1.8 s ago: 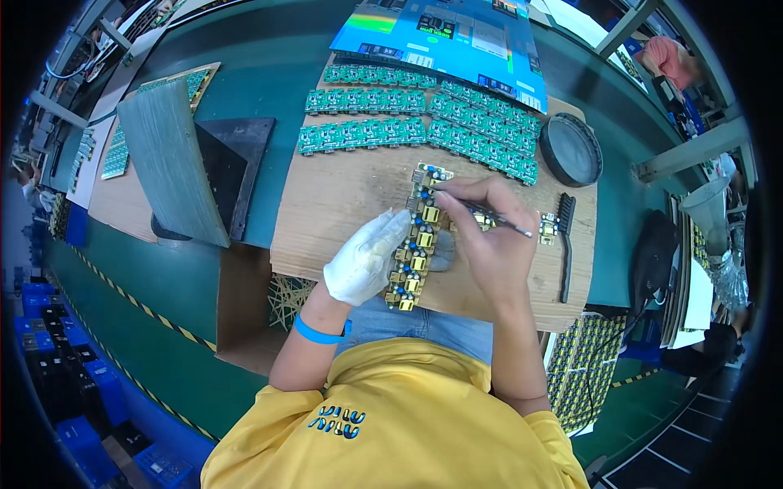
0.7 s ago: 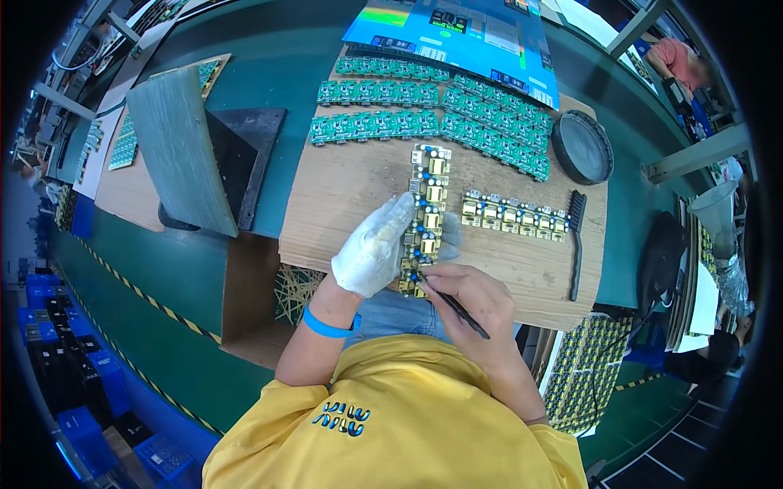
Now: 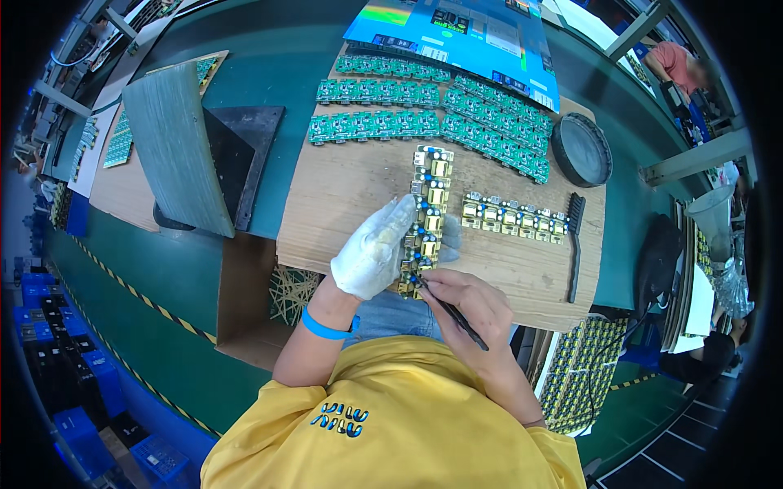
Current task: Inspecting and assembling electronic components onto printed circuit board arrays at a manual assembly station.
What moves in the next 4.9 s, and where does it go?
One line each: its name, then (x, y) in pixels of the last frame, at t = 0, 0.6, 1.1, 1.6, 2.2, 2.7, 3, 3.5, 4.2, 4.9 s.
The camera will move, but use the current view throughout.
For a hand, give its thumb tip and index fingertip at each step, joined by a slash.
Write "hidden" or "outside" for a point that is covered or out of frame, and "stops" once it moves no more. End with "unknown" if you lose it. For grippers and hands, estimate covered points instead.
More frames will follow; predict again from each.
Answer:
circuit board strip: (427, 221) (423, 225) (421, 224) (421, 225) (395, 211) (412, 141) (464, 24) (451, 35) (414, 31) outside
circuit board strip: (514, 218) (514, 218) (514, 218) (514, 218) (514, 218) (507, 216) (534, 146) (519, 43) (407, 11) outside
metal tweezers: (455, 314) (484, 308) (477, 311) (480, 303) (467, 279) (457, 259) stops
left hand: (407, 206)/(438, 198) (403, 202)/(435, 199) (396, 196)/(428, 192) (395, 197)/(429, 194) (359, 189)/(404, 183) (408, 167)/(397, 127) (443, 45)/(442, 6) (428, 38)/(424, 9) (386, 56)/(373, 37) (389, 65)/(377, 55)
right hand: (428, 292)/(436, 290) (447, 289)/(459, 288) (441, 299)/(453, 294) (444, 293)/(453, 285) (459, 272)/(444, 249) (516, 233)/(530, 200) (545, 177)/(566, 145) (527, 58)/(530, 43) (429, 44)/(438, 13) outside

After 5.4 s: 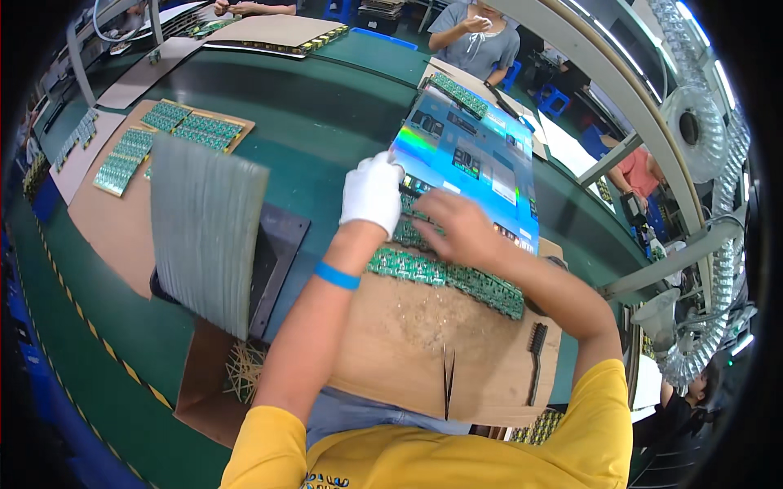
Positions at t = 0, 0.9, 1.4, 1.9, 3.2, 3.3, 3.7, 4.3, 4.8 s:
circuit board strip: (410, 208) (410, 208) (374, 202) (377, 201) (424, 155) (442, 130) (455, 95) (455, 102) (455, 102)
circuit board strip: (410, 235) (410, 235) (410, 235) (410, 235) (410, 235) (410, 235) (410, 235) (360, 201) (395, 233)
left hand: (391, 175)/(393, 176) (377, 201)/(356, 184) (353, 197)/(348, 182) (356, 193)/(346, 183) (352, 153)/(340, 180) (352, 147)/(337, 171) (363, 138)/(344, 151) (306, 119)/(329, 119) (385, 161)/(370, 164)
right hand: (422, 226)/(416, 208) (406, 249)/(406, 215) (382, 259)/(390, 218) (380, 257)/(390, 222) (434, 177)/(428, 158) (441, 135)/(447, 125) (449, 100)/(459, 93) (334, 241)/(337, 227) (418, 261)/(411, 232)

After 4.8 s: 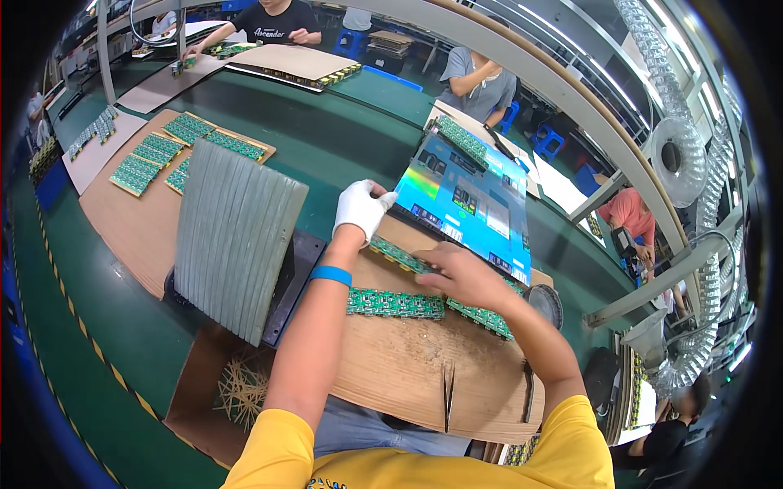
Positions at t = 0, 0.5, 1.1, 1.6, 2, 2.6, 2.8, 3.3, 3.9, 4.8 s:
circuit board strip: (401, 258) (449, 161) (449, 147) (454, 150) (454, 150) (454, 150) (454, 150) (454, 150) (454, 150) hidden
circuit board strip: (395, 304) (395, 304) (395, 304) (389, 304) (437, 204) (450, 161) (453, 157) (453, 157) (453, 157) hidden
circuit board strip: (489, 275) (489, 275) (489, 275) (489, 275) (489, 275) (489, 275) (489, 275) (483, 274) (482, 261) (447, 167)
left hand: (395, 194)/(380, 195) (389, 202)/(375, 205) (391, 210)/(377, 211) (397, 203)/(379, 203) (395, 202)/(378, 205) (395, 208)/(378, 207) (396, 202)/(380, 203) (394, 200)/(380, 200) (394, 202)/(377, 202) (400, 205)/(383, 204)
right hand: (422, 282)/(416, 257) (460, 178)/(462, 164) (458, 161)/(461, 149) (407, 323)/(397, 293) (463, 239)/(457, 209) (464, 167)/(467, 152) (480, 243)/(481, 234) (488, 303)/(498, 282) (495, 276)/(501, 257) (454, 169)/(460, 162)

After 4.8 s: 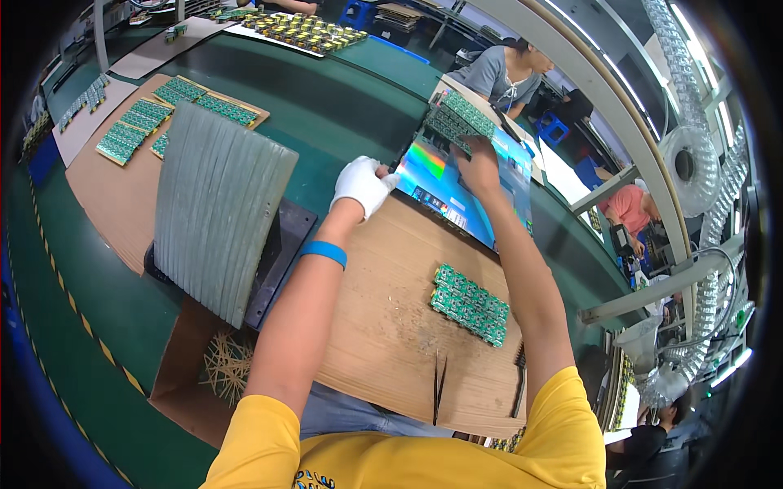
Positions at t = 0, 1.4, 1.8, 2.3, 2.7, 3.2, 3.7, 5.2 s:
circuit board strip: (471, 293) (446, 148) (449, 145) (449, 145) (449, 145) hidden hidden hidden
circuit board strip: (467, 317) (467, 317) (467, 317) (467, 202) (439, 155) hidden hidden hidden
left hand: (397, 179)/(378, 178) (395, 182)/(376, 181) (394, 175)/(374, 175) (392, 177)/(375, 178) (392, 177)/(374, 177) (400, 179)/(384, 180) (363, 159)/(353, 159) (371, 317)/(366, 281)
right hand: (456, 145)/(463, 139) (441, 170)/(442, 159) (460, 271)/(470, 255) (473, 227)/(478, 200) (434, 172)/(440, 155) (454, 276)/(455, 254) (475, 418)/(480, 414) (474, 430)/(473, 430)

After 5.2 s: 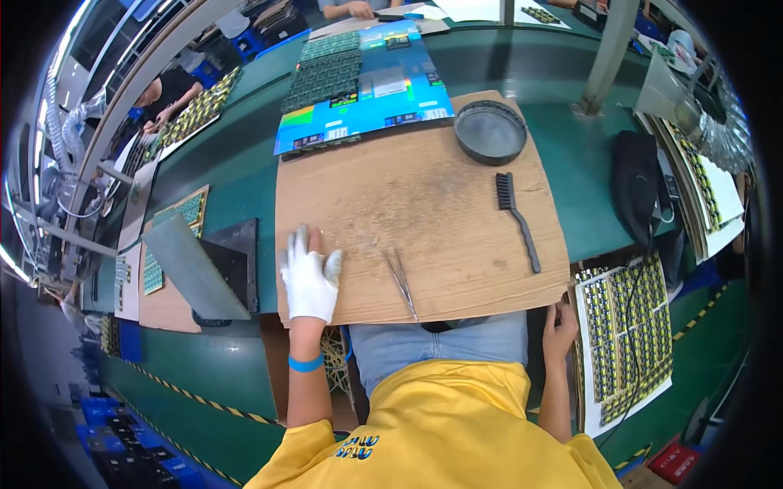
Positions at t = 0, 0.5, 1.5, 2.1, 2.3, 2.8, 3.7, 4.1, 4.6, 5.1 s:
metal tweezers: (401, 284) (401, 284) (486, 223) (478, 217) stops
wide circuit board panel: hidden hidden hidden (602, 313) (602, 313) (602, 307) (584, 351) (484, 274) (399, 277) (406, 277)
left hand: (336, 253)/(314, 230) (367, 257)/(352, 225) (382, 249)/(364, 211) (358, 256)/(347, 218) (353, 253)/(343, 217) (345, 248)/(341, 219) (432, 326)/(429, 284) (451, 281)/(468, 262) (378, 270)/(400, 255) (382, 268)/(404, 253)
right hand: (553, 305)/(554, 305) (552, 311)/(552, 313) (487, 260)/(492, 251) (589, 319)/(612, 315) (582, 318)/(611, 311) (579, 322)/(610, 313) (544, 372)/(598, 355) (489, 316)/(535, 269) (464, 300)/(464, 259) (470, 303)/(470, 259)

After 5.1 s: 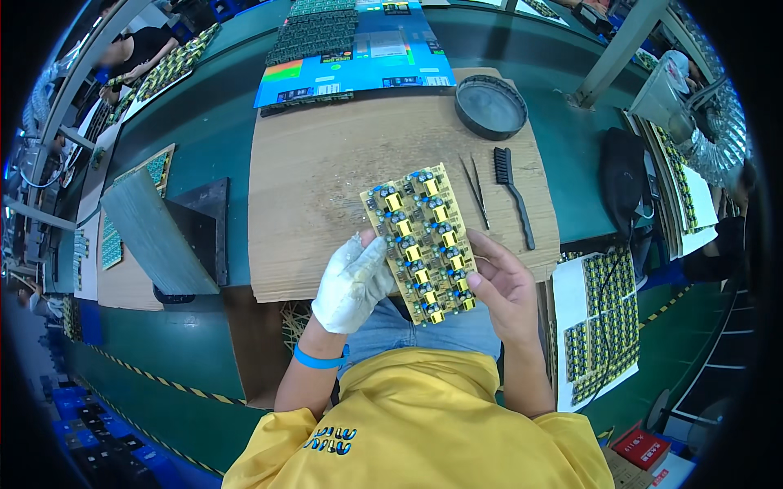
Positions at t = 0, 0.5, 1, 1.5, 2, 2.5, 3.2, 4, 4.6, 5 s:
black brush: (514, 194) (514, 194) (510, 188) (522, 120) (372, 201) (424, 210) (356, 267) (482, 167) (475, 186) (475, 186)
wide circuit board panel: (422, 246) (419, 241) (360, 213) (357, 220) (353, 218) (356, 215) (362, 223) (338, 235) (255, 343) (139, 288)
left hand: (377, 237)/(401, 222) (369, 237)/(393, 221) (288, 224)/(323, 198) (282, 223)/(314, 190) (277, 226)/(303, 179) (279, 235)/(301, 173) (271, 251)/(299, 187) (276, 262)/(283, 208) (266, 335)/(280, 291) (157, 280)/(127, 292)
right hand: (470, 278)/(470, 232) (463, 279)/(466, 235) (501, 212)/(512, 196) (533, 133)/(536, 119) (421, 236)/(391, 202) (453, 234)/(426, 202) (434, 291)/(399, 253) (486, 192)/(482, 165) (273, 320)/(243, 295) outside

